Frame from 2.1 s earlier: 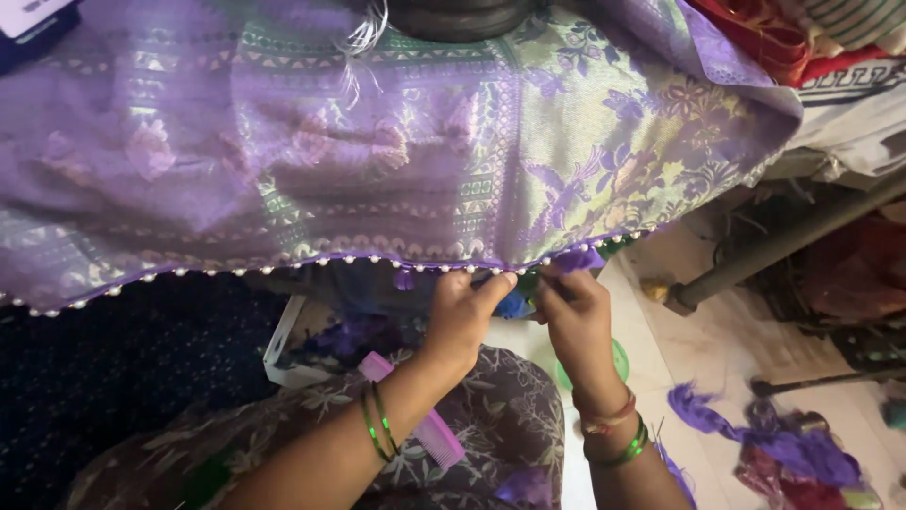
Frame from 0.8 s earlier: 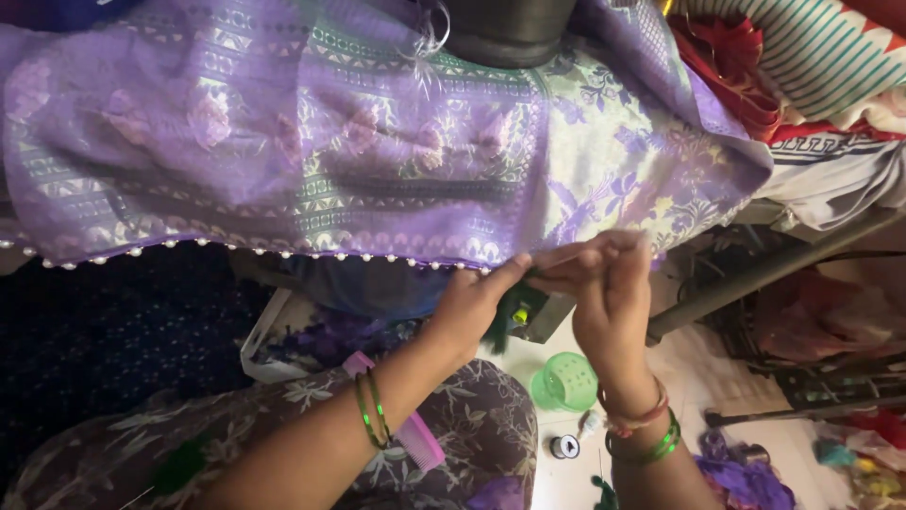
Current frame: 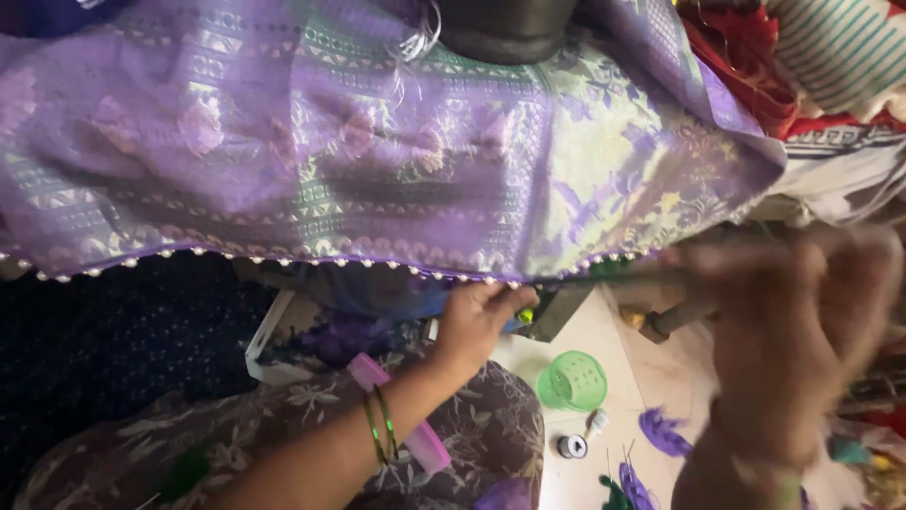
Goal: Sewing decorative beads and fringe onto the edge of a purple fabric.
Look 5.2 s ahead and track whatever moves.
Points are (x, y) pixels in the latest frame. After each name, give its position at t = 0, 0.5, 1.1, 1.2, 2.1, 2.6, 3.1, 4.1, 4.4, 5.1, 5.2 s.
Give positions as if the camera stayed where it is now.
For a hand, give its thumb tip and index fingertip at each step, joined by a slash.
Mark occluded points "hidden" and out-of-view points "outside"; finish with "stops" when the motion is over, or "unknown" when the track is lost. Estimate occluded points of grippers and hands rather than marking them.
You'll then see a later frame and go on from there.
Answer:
pink plastic comb: (405, 419) (405, 419) (405, 419) (405, 419) (405, 419) (406, 440) (575, 339) (575, 346) (565, 346) (651, 387) (646, 372)
dark green thread bundle with needle: (595, 279) (516, 337) (522, 320) (529, 304) (493, 329) (505, 316) (500, 302) (505, 309) (497, 308) (516, 333) (514, 336)
left hand: (525, 292)/(531, 293) (523, 291)/(537, 293) (508, 323)/(512, 313) (504, 325)/(501, 312) (525, 281)/(526, 288) (523, 278)/(533, 294) (518, 285)/(524, 294) (521, 283)/(522, 295) (516, 282)/(518, 291) (523, 297)/(534, 301) (521, 297)/(531, 304)
right hand: (799, 257)/(797, 253) (530, 424)/(524, 420) (539, 284)/(529, 284) (542, 294)/(527, 301) (512, 349)/(501, 350) (389, 428)/(396, 396) (588, 343)/(553, 315) (576, 344)/(546, 326) (576, 364)/(541, 335) (630, 374)/(652, 369) (618, 376)/(637, 371)

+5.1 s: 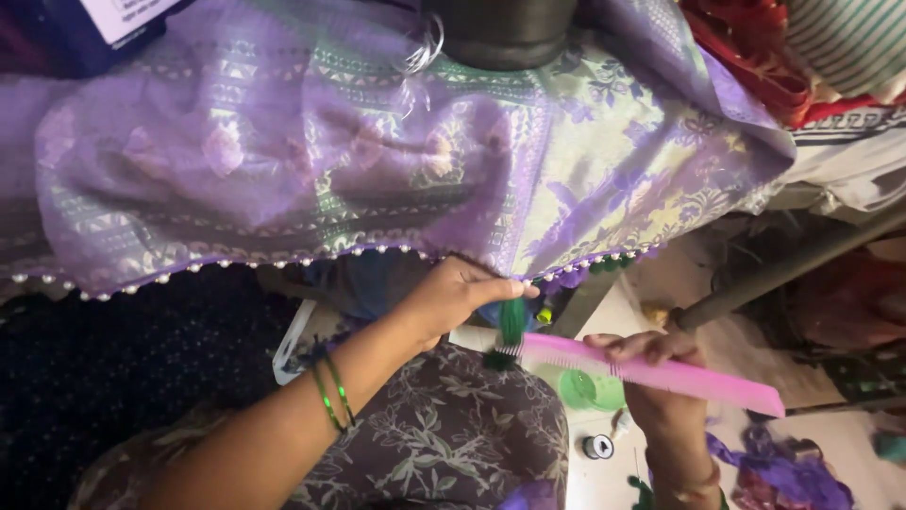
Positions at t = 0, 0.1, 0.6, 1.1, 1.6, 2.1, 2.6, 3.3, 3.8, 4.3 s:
pink plastic comb: (641, 371) (639, 357) (387, 461) stops
dark green thread bundle with needle: (511, 324) (510, 328) (506, 307) (517, 315) (535, 334) (542, 330) (506, 329) (507, 302) (517, 291) (513, 320)
left hand: (516, 288)/(528, 291) (514, 288)/(526, 295) (506, 311)/(513, 323) (513, 294)/(506, 290) (530, 271)/(535, 284) (518, 287)/(526, 295) (511, 297)/(525, 299) (494, 306)/(494, 289) (516, 298)/(523, 301) (515, 301)/(515, 293)
right hand: (628, 359)/(650, 354) (618, 362)/(637, 357) (547, 331)/(541, 328) (536, 304)/(513, 315) (547, 340)/(520, 355) (563, 352)/(537, 373) (494, 365)/(479, 379) (531, 282)/(511, 302) (527, 307)/(528, 297) (536, 301)/(512, 314)

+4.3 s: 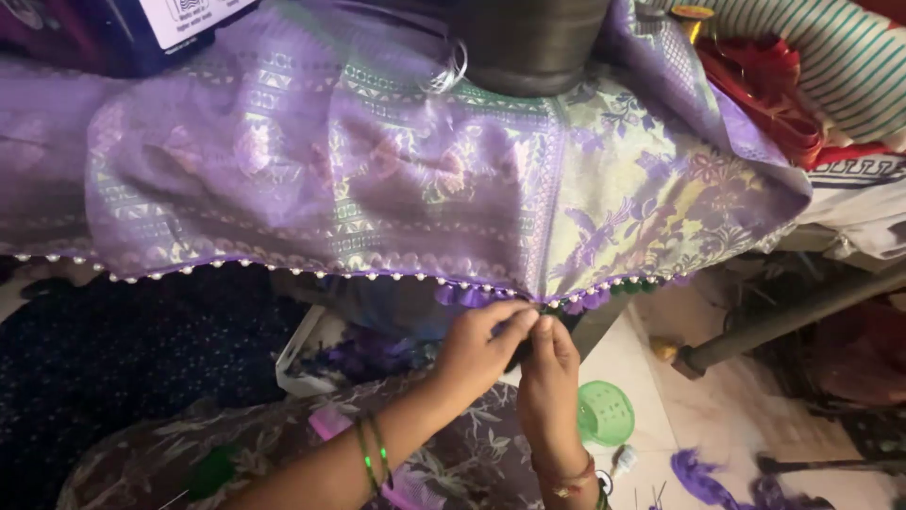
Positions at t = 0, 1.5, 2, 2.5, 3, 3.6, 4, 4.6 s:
dark green thread bundle with needle: (527, 336) (541, 328) (531, 356) (542, 350) (551, 342) (533, 336) (531, 327) (514, 330)
thin silver thread strand: hidden (442, 100) (531, 223) (588, 360) (560, 359) (519, 359) (518, 369) (538, 310)
left hand: (531, 318)/(531, 310) (543, 317)/(545, 319) (547, 329)/(553, 337) (536, 324)/(544, 328) (542, 329)/(553, 335) (532, 317)/(543, 325) (526, 316)/(537, 321) (523, 322)/(524, 323)
right hand: (551, 320)/(526, 331) (473, 95)/(474, 93) (571, 346)/(566, 342) (689, 419)/(670, 427) (720, 428)/(719, 417) (526, 369)/(559, 347) (520, 388)/(544, 367) (554, 310)/(551, 304)

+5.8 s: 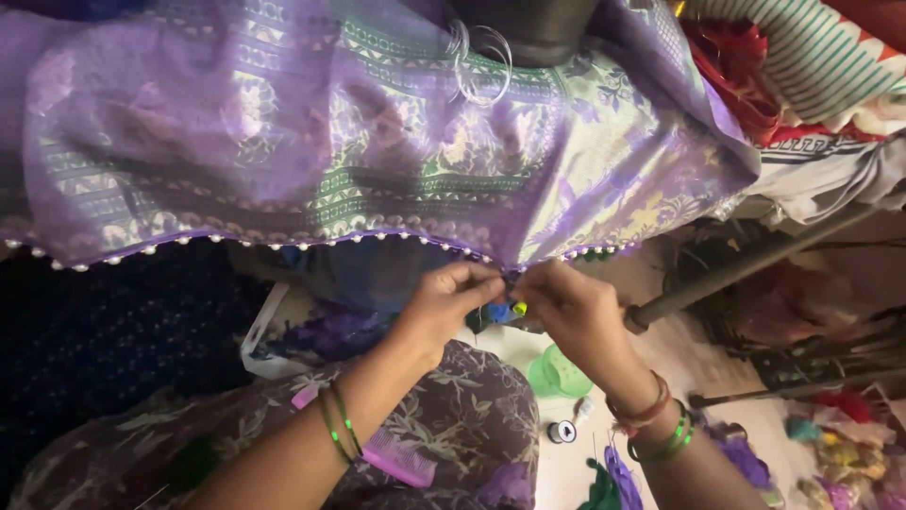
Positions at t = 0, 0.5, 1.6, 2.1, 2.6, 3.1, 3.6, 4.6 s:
dark green thread bundle with needle: (488, 303) (475, 287) (466, 286) (483, 287) (508, 293) (496, 288) (500, 296) (531, 294)
thin silver thread strand: (508, 286) (491, 274) (491, 276) (506, 280) (520, 284) (513, 280) (513, 274) (535, 302)
left hand: (499, 287)/(504, 282) (495, 286)/(493, 274) (480, 288)/(479, 276) (491, 294)/(489, 278) (518, 302)/(504, 291) (513, 287)/(500, 281) (503, 272)/(499, 271) (523, 319)/(522, 316)
right hand: (525, 299)/(524, 280) (515, 286)/(499, 273) (516, 310)/(499, 300) (498, 262)/(486, 253) (531, 283)/(525, 281) (523, 281)/(518, 280) (524, 280)/(519, 278) (572, 298)/(573, 284)

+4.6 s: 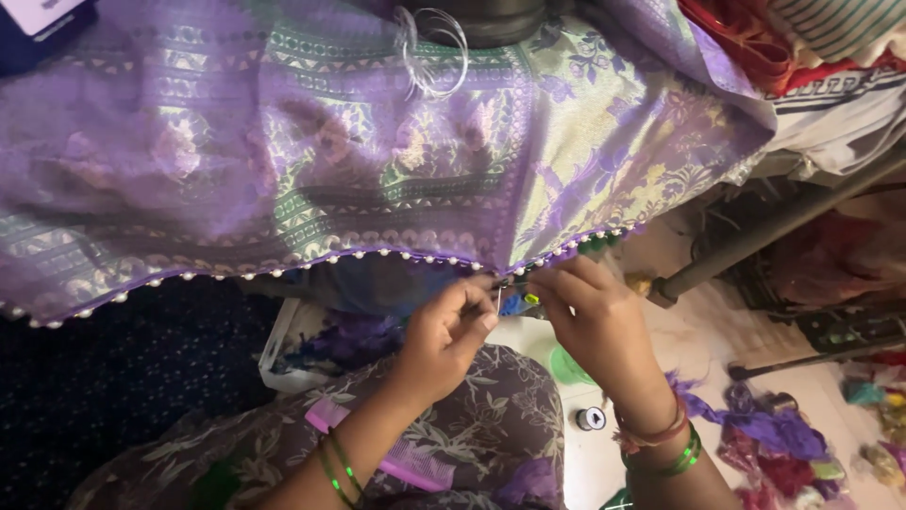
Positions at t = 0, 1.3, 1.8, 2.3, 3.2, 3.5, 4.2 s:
dark green thread bundle with needle: (498, 289) (505, 258) (513, 251) (510, 254) (476, 267) (479, 269) (500, 276)
thin silver thread strand: (500, 297) (514, 269) (521, 265) (516, 267) (479, 252) (483, 260) (505, 264)
left hand: (492, 316)/(491, 313) (508, 273)/(508, 267) (518, 270)/(517, 265) (512, 274)/(512, 268) (479, 264)/(476, 264) (477, 273)/(476, 264) (496, 300)/(493, 289)

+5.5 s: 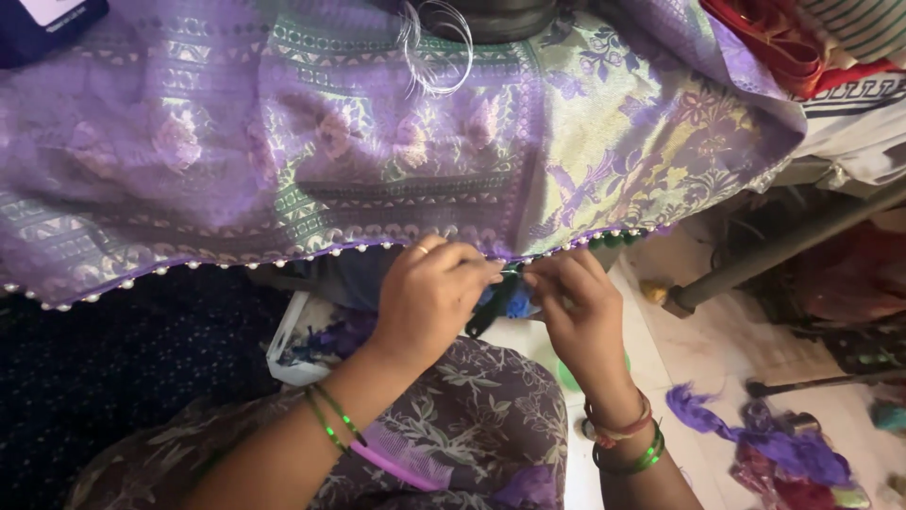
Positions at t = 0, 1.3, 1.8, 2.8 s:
dark green thread bundle with needle: (493, 303) (506, 282) (496, 292) (502, 309)
left hand: (487, 278)/(497, 266) (505, 273)/(508, 268) (502, 269)/(496, 262) (510, 284)/(506, 276)
right hand: (533, 279)/(532, 272) (524, 288)/(524, 280) (519, 271)/(526, 238) (523, 287)/(527, 272)

